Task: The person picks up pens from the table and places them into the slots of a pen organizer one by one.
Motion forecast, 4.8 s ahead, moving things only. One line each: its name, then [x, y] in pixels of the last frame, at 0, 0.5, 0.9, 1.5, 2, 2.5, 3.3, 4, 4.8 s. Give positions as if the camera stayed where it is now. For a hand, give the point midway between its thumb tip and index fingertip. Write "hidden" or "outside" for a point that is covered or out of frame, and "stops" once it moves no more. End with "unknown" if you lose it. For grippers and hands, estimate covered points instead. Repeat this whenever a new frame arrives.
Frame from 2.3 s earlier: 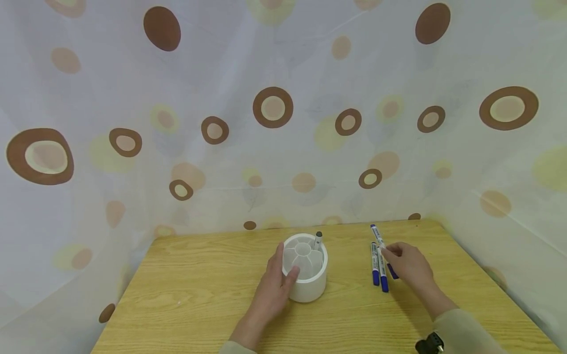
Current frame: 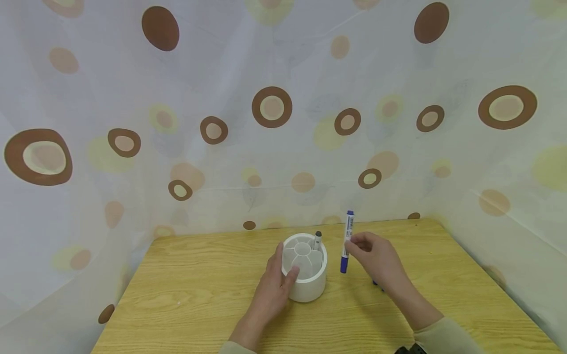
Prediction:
white marker with blue cap: [346, 242] [342, 239] [336, 238] [330, 240] [326, 242] [323, 245] [320, 250] [320, 253] [319, 263]
right hand: [350, 240] [345, 239] [340, 237] [334, 239] [331, 240] [327, 243] [325, 249] [326, 252] [327, 253]

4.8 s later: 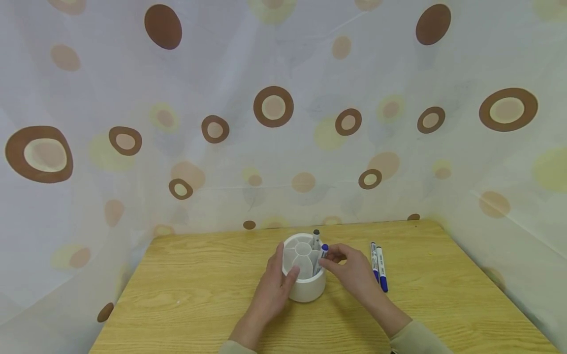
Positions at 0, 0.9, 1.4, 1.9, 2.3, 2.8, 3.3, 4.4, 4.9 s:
right hand: [327, 254] [335, 248] [345, 246] [353, 245] [360, 244] [367, 245] [375, 246] [384, 252] [385, 254]

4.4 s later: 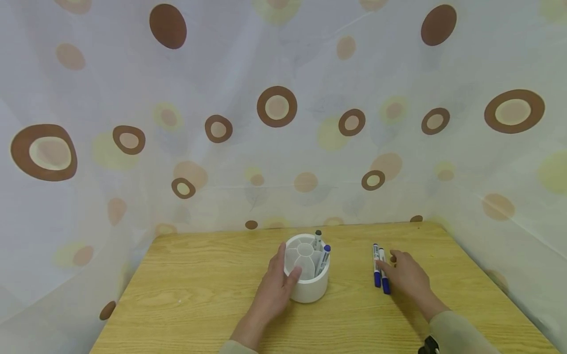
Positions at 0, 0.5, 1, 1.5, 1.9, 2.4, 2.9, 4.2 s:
white marker with blue cap: [384, 271] [384, 271] [384, 271] [386, 272] [387, 271] [388, 271] [393, 273] [393, 261]
right hand: [387, 254] [387, 255] [387, 256] [387, 257] [388, 257] [390, 258] [395, 264] [393, 250]

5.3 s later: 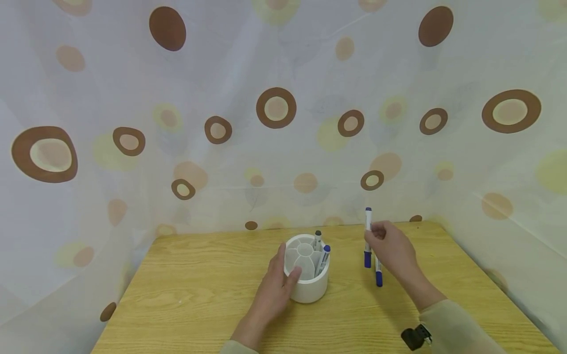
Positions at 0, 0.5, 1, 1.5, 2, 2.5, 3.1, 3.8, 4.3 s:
white marker with blue cap: hidden [362, 232] [358, 228] [353, 220] [345, 213] [335, 211] [324, 212] [316, 220] [313, 226]

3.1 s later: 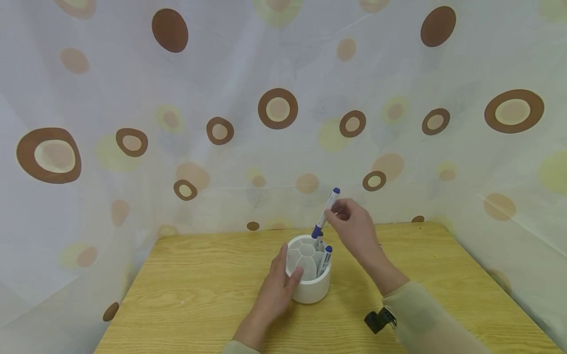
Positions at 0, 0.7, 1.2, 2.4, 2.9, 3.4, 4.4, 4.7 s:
white marker with blue cap: [326, 213] [318, 220] [314, 227] [311, 242] stops
right hand: [332, 209] [324, 217] [322, 224] [318, 228] [328, 220] [343, 217] [365, 224] [371, 227]

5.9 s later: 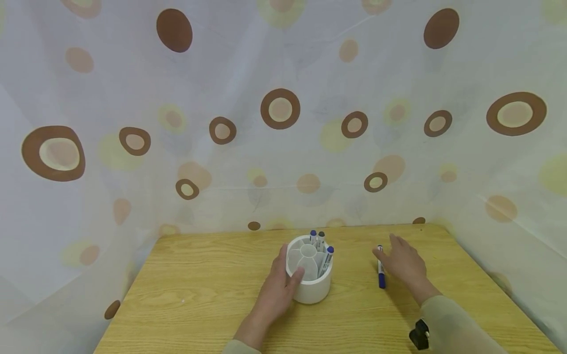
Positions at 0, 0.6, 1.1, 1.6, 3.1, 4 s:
white marker with blue cap: [381, 266] [381, 266] [381, 266] [381, 266] [386, 266] [376, 253]
right hand: [386, 240] [387, 246] [386, 253] [385, 260] [390, 266] [378, 250]

